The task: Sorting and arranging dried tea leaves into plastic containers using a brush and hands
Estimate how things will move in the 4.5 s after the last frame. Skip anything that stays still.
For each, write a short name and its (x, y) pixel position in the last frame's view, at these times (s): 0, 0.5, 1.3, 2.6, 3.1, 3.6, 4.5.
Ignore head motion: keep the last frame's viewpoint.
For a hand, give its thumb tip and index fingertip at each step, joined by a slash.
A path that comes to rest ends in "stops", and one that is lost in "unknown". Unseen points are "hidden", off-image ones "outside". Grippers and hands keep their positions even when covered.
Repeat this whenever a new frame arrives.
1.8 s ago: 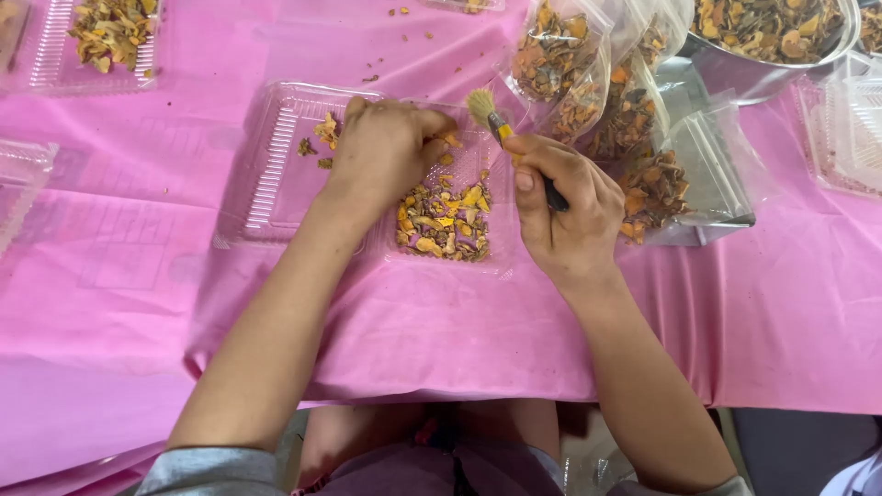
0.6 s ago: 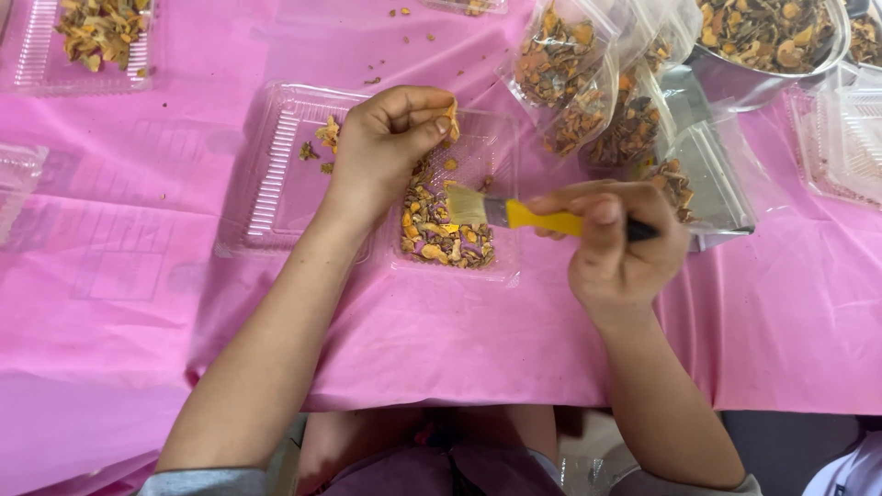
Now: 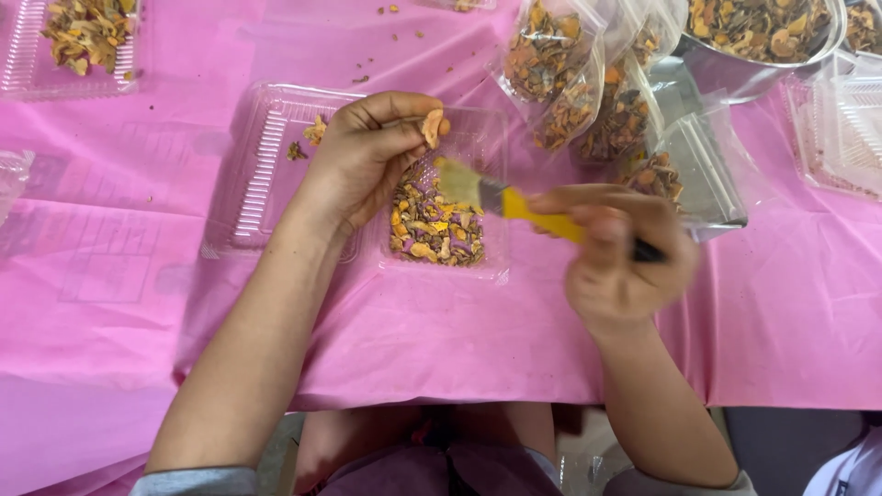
yellow-handled brush: (543, 212) (508, 213) (514, 203) (515, 201) (524, 184) (525, 174) (505, 190)
pale orange dried slice: (433, 127) (427, 122) (294, 145) stops
small brownish dried slice: hidden hidden hidden (426, 122) (418, 119) (434, 121) (408, 76)
left hand: (427, 138)/(436, 106) (431, 128)/(431, 100) (396, 167)/(394, 172) (427, 118)/(407, 67) (414, 135)/(429, 100) (432, 129)/(441, 110) (405, 91)/(406, 69)
right hand: (612, 222)/(579, 219) (524, 210)/(521, 211) (529, 199)/(522, 197) (566, 206)/(550, 196) (612, 217)/(589, 197) (592, 207)/(579, 187) (557, 188)/(538, 187)

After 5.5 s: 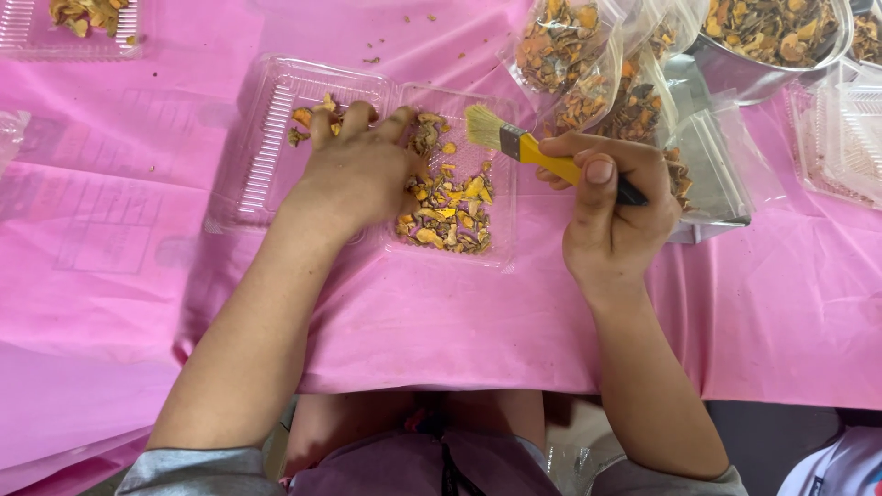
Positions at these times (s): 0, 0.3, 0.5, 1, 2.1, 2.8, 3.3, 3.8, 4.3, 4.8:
yellow-handled brush: (551, 157) (551, 159) (557, 158) (586, 161) (543, 193) (566, 166) (519, 163) (577, 223) (512, 230) (560, 219)
small tan dried slice: hidden hidden (453, 137) (451, 110) (453, 114) hidden hidden hidden hidden hidden
left hand: (411, 218)/(429, 195) (415, 172)/(415, 181) (452, 145)/(452, 147) (451, 114)/(458, 102) (454, 115)/(458, 105) (315, 133)/(315, 136) (467, 197)/(454, 184) (448, 157)/(463, 134) (446, 165)/(471, 126) (433, 146)/(462, 120)
right hand: (599, 161)/(584, 155) (598, 161)/(586, 157) (609, 160)/(592, 160) (687, 184)/(655, 178) (594, 166)/(576, 177) (612, 154)/(599, 155) (539, 160)/(526, 158) (657, 265)/(625, 251) (564, 296)/(554, 275) (597, 282)/(597, 261)

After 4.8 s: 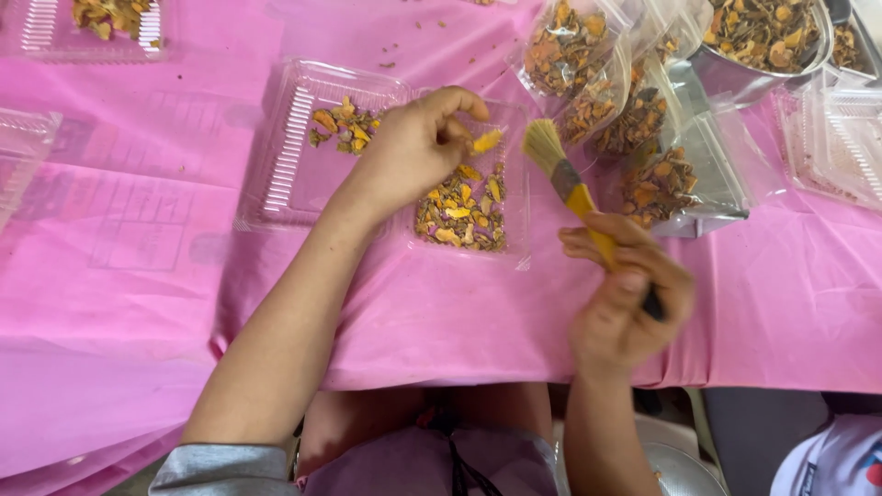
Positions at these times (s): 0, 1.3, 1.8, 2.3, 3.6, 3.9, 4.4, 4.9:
yellow-handled brush: (590, 215) (776, 37) (689, 93) (762, 88) hidden (577, 160) (540, 196) (546, 167)
long yellow dried slice: (487, 141) outside outside outside hidden hidden hidden hidden
pale yellow dried slice: hidden hidden hidden hidden (482, 161) (474, 156) (470, 136) (449, 110)
left hand: (456, 150)/(485, 126) outside outside outside (465, 164)/(468, 158) (457, 148)/(468, 146) (460, 133)/(468, 119) (442, 110)/(456, 87)
right hand: (629, 272)/(624, 253) outside/(760, 52) (698, 148)/(836, 169) outside/(776, 121) unknown

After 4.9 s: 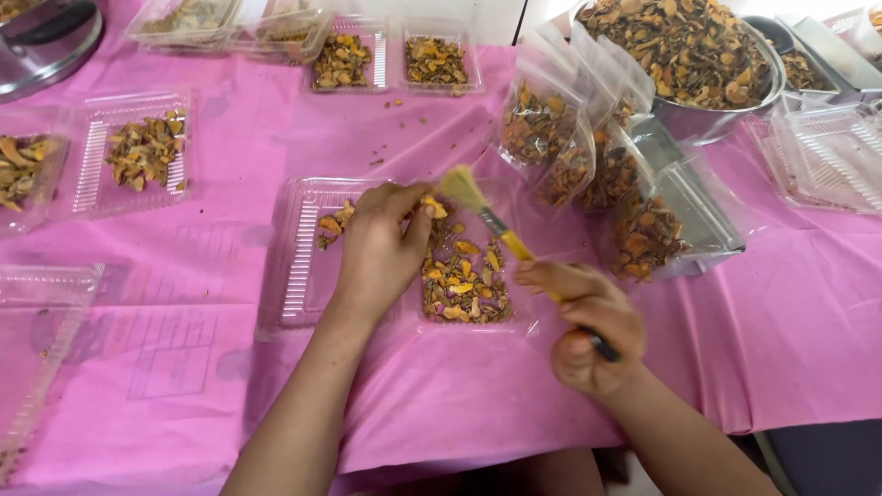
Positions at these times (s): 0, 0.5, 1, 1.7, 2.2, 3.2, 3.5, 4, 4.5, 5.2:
yellow-handled brush: (524, 255) (523, 251) (529, 256) (526, 254) (524, 261) (541, 273) (539, 282) (554, 257) (522, 276) (550, 263)
left hand: (426, 207)/(435, 187) (411, 235)/(406, 209) (461, 284)/(455, 269) (475, 296)/(453, 265) (465, 254)/(462, 256) (454, 223)/(464, 202) (456, 221)/(464, 202) (448, 211)/(454, 192) (445, 213)/(454, 197) (375, 222)/(398, 221)
right hand: (566, 335)/(550, 311) (545, 285)/(536, 271) (549, 279)/(540, 267) (548, 277)/(536, 269) (555, 292)/(540, 278) (597, 303)/(575, 289) (595, 298)/(573, 288) (608, 306)/(585, 282) (577, 321)/(558, 299) (589, 278)/(582, 267)

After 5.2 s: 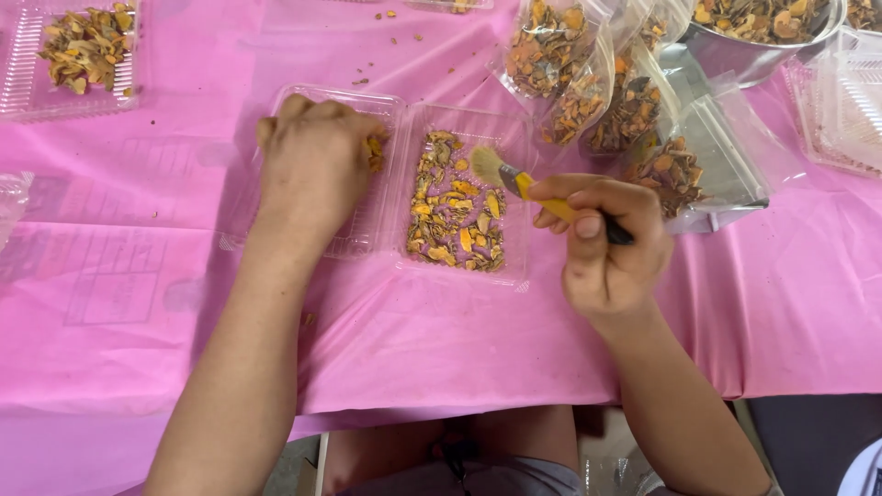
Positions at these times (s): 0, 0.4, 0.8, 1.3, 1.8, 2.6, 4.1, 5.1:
yellow-handled brush: (547, 197) (538, 207) (548, 205) (587, 193) (585, 220) (565, 192) (558, 202) (550, 190)
round golden dried slice: hidden hidden hidden (457, 157) (450, 140) (459, 151) (439, 141) (410, 103)
left hand: (352, 146)/(380, 149) (412, 216)/(413, 218) (453, 188)/(458, 178) (452, 161)/(456, 147) (443, 141)/(444, 128) (449, 154)/(451, 140) (437, 146)/(437, 132) (403, 112)/(401, 97)
right hand: (590, 215)/(584, 204) (574, 223)/(572, 214) (587, 223)/(582, 212) (670, 237)/(658, 216) (666, 254)/(650, 235) (636, 260)/(626, 235) (619, 262)/(593, 240) (620, 232)/(596, 210)

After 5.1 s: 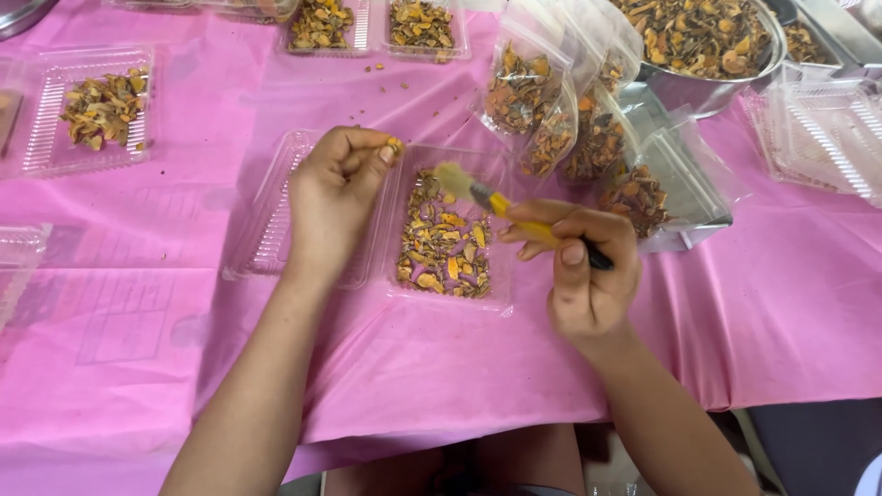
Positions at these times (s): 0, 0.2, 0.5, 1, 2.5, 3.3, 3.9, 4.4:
yellow-handled brush: (518, 216) (514, 206) (514, 209) (528, 200) (527, 237) (531, 229) stops
left hand: (388, 153)/(386, 140) (360, 184)/(362, 186) (381, 196)/(386, 189) (458, 288)/(446, 245) (427, 190)/(436, 179) (435, 245)/(425, 227) (430, 190)/(440, 183) (423, 193)/(432, 180)
right hand: (580, 251)/(561, 232) (559, 243)/(547, 226) (553, 244)/(541, 227) (565, 237)/(552, 221) (584, 259)/(567, 247) (589, 267)/(572, 250) (596, 264)/(581, 246) (603, 273)/(584, 257)

